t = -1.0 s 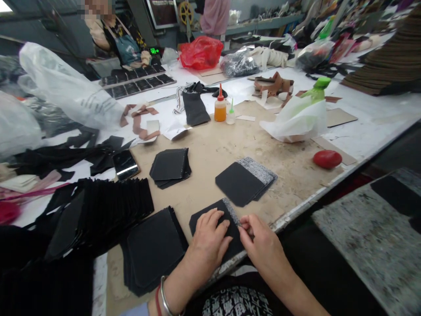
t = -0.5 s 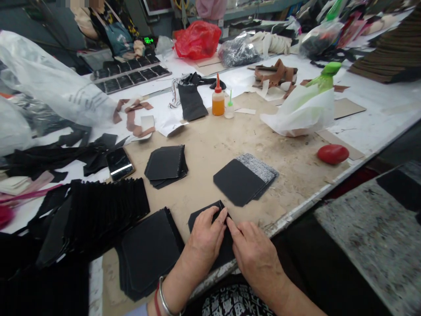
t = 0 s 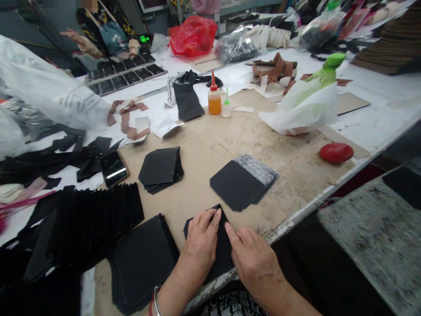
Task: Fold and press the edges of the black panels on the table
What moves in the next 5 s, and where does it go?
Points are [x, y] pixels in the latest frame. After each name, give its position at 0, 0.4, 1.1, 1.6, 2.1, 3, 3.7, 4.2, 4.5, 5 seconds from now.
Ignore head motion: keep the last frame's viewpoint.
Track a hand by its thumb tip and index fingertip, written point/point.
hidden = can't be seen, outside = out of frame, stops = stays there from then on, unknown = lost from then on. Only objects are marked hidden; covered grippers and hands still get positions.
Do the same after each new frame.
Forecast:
left hand: [212, 228]/[223, 210] [211, 228]/[223, 209] [211, 226]/[226, 208] [211, 227]/[223, 206] [220, 222]/[223, 205] [238, 240]/[224, 205] [239, 247]/[223, 205] [240, 247]/[222, 204] [242, 250]/[223, 205] [241, 252]/[223, 207]
right hand: [236, 240]/[227, 226] [238, 239]/[229, 224] [240, 239]/[232, 223] [240, 237]/[232, 223] [243, 246]/[235, 234] [254, 268]/[248, 257] [255, 272]/[252, 269] [256, 274]/[250, 261] [258, 279]/[248, 262] [257, 261]/[240, 245]

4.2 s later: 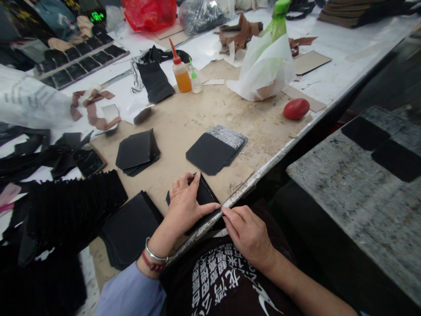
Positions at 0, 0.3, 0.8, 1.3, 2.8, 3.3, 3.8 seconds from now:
right hand: [228, 218]/[223, 209] [231, 220]/[222, 210] [228, 208]/[214, 199] [231, 204]/[215, 198] [217, 199]/[212, 199] [219, 197]/[213, 198] [221, 200]/[213, 201]

